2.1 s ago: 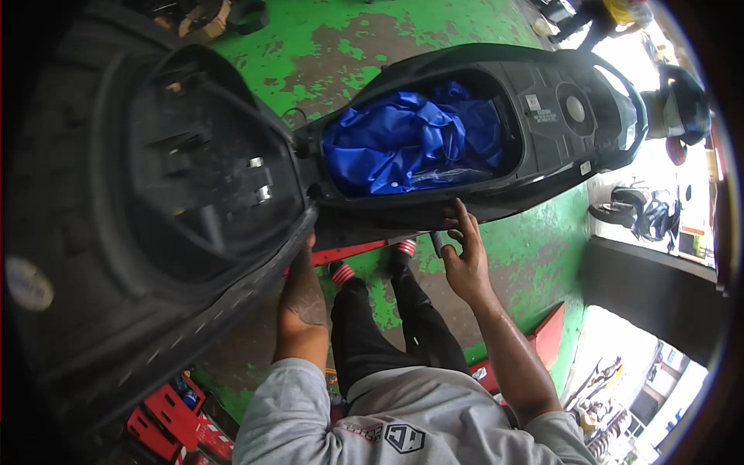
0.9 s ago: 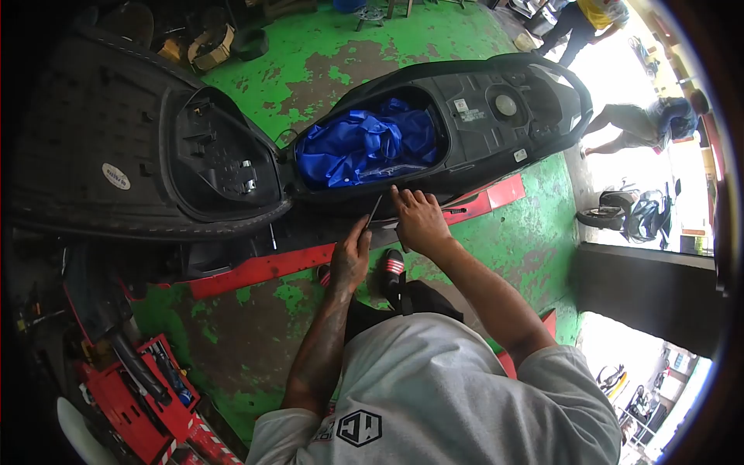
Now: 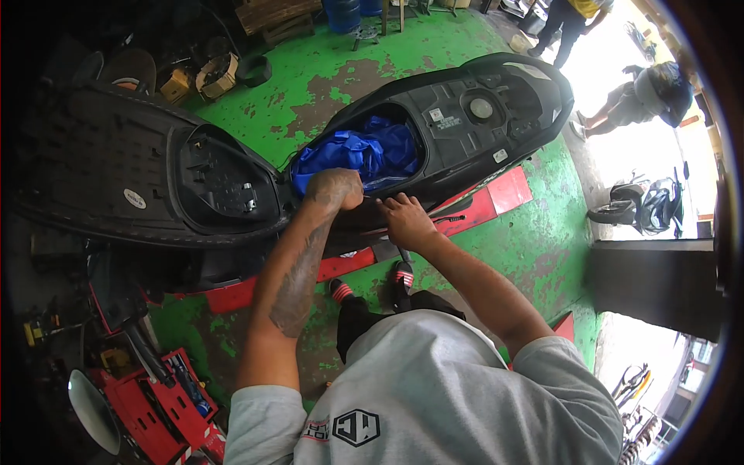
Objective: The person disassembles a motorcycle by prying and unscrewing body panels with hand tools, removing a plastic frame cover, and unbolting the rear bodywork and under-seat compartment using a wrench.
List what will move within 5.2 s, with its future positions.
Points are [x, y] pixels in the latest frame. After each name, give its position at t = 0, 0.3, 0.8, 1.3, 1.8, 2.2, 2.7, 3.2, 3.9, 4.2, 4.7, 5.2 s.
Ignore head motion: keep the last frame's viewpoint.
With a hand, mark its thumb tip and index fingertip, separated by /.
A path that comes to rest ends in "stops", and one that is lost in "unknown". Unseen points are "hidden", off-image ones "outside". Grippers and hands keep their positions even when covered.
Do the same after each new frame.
thin screwdriver: [365, 195] [359, 203] [367, 213] [369, 212] [366, 209] [370, 202] hidden hidden hidden hidden hidden hidden
left hand: [353, 196]/[353, 193] [356, 211]/[358, 203] [364, 233]/[365, 214] [368, 232]/[366, 214] [364, 230]/[363, 212] [366, 219]/[367, 204] [429, 201]/[432, 200] [396, 172]/[394, 169] [387, 195]/[383, 195] [381, 215]/[375, 214] [388, 198]/[387, 192] [387, 197]/[387, 193]
right hand: [391, 224]/[380, 200] [392, 223]/[380, 199] [393, 225]/[380, 199] [392, 226]/[379, 199] [394, 225]/[380, 199] [392, 223]/[380, 200] [391, 223]/[382, 201] [380, 227]/[378, 209] [442, 314]/[437, 312] [361, 265]/[355, 265] [342, 263]/[336, 263] [319, 261]/[313, 258]

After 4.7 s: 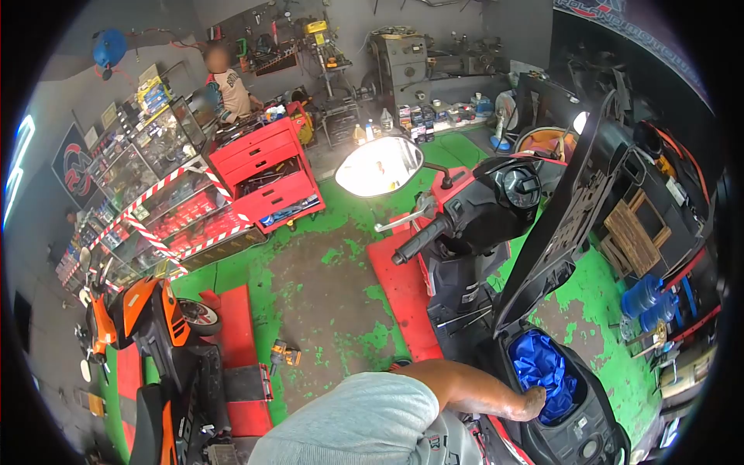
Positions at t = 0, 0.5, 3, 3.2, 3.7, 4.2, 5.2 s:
thin screwdriver: hidden hidden hidden [514, 416] [389, 325] [289, 235] [409, 327]
folded pink banknote: hidden hidden hidden [491, 425] [391, 346] [309, 226] [334, 274]
left hand: [524, 411]/[526, 408] [526, 410]/[527, 409] [509, 455]/[512, 449] [494, 431]/[496, 425] [385, 341]/[384, 336] [302, 232]/[301, 236] [319, 273]/[323, 276]
right hand: [467, 387]/[465, 382] [474, 372]/[475, 365] [505, 459]/[499, 461] [486, 432]/[498, 429] [444, 399]/[449, 389] [450, 413]/[454, 410] [503, 415]/[521, 411]

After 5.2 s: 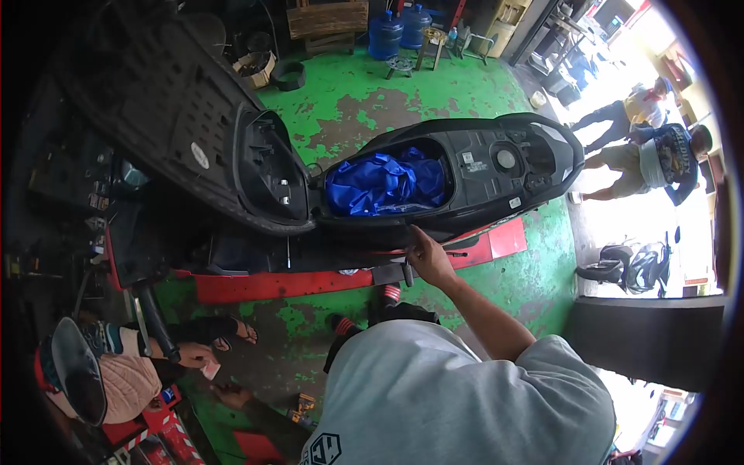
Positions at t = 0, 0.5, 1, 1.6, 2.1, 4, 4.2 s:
black scooter seat: [186, 122] [186, 122] [186, 122] [193, 117] [451, 108] [432, 160] [451, 170]
thin screwdriver: [267, 330] [336, 271] [345, 241] hidden hidden hidden hidden
left hand: [208, 387]/[211, 381] [344, 281]/[342, 282] [353, 251]/[351, 252] [140, 153]/[106, 144] [523, 143]/[536, 95] [327, 234]/[344, 237] [339, 230]/[350, 234]
right hand: [408, 252]/[414, 227] [410, 237]/[408, 219] [412, 232]/[404, 224] [401, 235]/[408, 219] [397, 226]/[389, 219] [460, 183]/[448, 182] [448, 203]/[453, 202]

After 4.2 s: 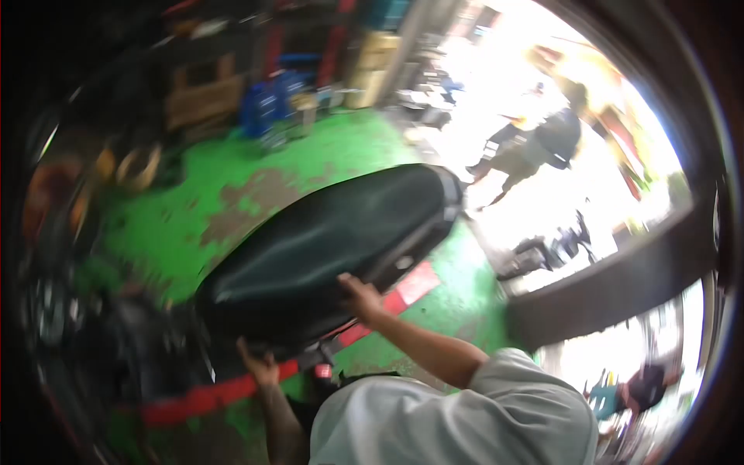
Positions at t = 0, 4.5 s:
black scooter seat: [331, 250] [400, 195]

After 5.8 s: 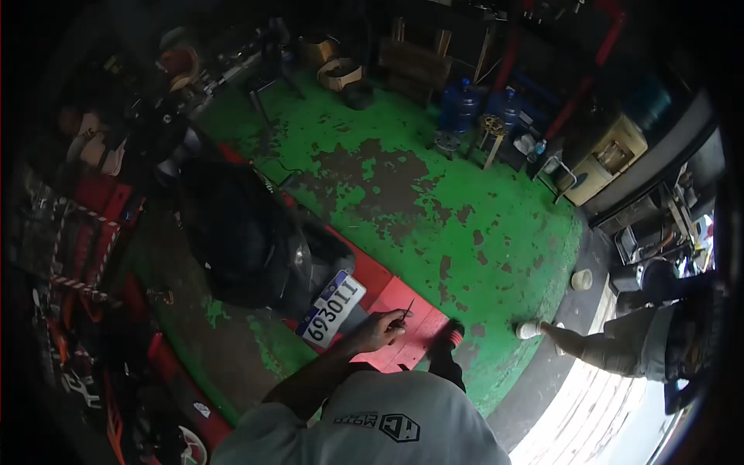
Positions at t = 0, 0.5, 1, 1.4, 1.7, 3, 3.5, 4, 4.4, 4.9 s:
black scooter seat: [227, 221] [227, 221] [227, 221] [227, 221] [227, 221] [171, 210] [174, 210] [179, 217] stops
thin screwdriver: [406, 313] [372, 214] [267, 162] [249, 194] [260, 199] [243, 150] [231, 162] [221, 174] [223, 169] [225, 163]
left hand: [403, 333]/[411, 320] [383, 225]/[379, 211] [276, 154]/[281, 155] [249, 180]/[250, 191] [253, 188]/[257, 196] [246, 145]/[245, 152] [236, 156]/[237, 159] [231, 165]/[231, 169] [236, 172]/[235, 177] [234, 152]/[228, 162]
right hand: [480, 424]/[479, 420] [544, 234]/[539, 232] [461, 167]/[459, 168] [327, 103]/[324, 106] [246, 105]/[242, 108] [202, 138]/[179, 124] [204, 140]/[182, 126] stops

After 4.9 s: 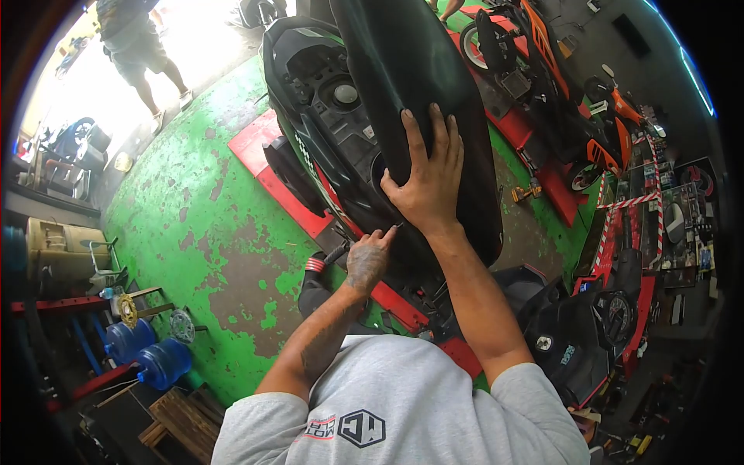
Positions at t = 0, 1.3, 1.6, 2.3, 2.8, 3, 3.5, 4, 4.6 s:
black scooter seat: [421, 99] [414, 104] [409, 102] [426, 103] [410, 107] [400, 120] [382, 149] [371, 159] [371, 159]
thin screwdriver: [396, 228] hidden [393, 219] [396, 211] [386, 217] [403, 247] [430, 254] [447, 239] [441, 274]
left hand: [386, 249]/[393, 230] [404, 245]/[397, 220] [405, 226]/[393, 222] [400, 227]/[390, 223] [401, 235]/[391, 234] [418, 261]/[409, 256] [433, 277]/[433, 268] [454, 264]/[455, 260] [443, 291]/[445, 284]
right hand: [394, 170]/[408, 112] [385, 167]/[393, 109] [378, 164]/[382, 108] [382, 165]/[389, 108] [373, 163]/[375, 108] [360, 162]/[357, 109] [341, 147]/[335, 116] [520, 249]/[527, 238] [453, 297]/[460, 291]

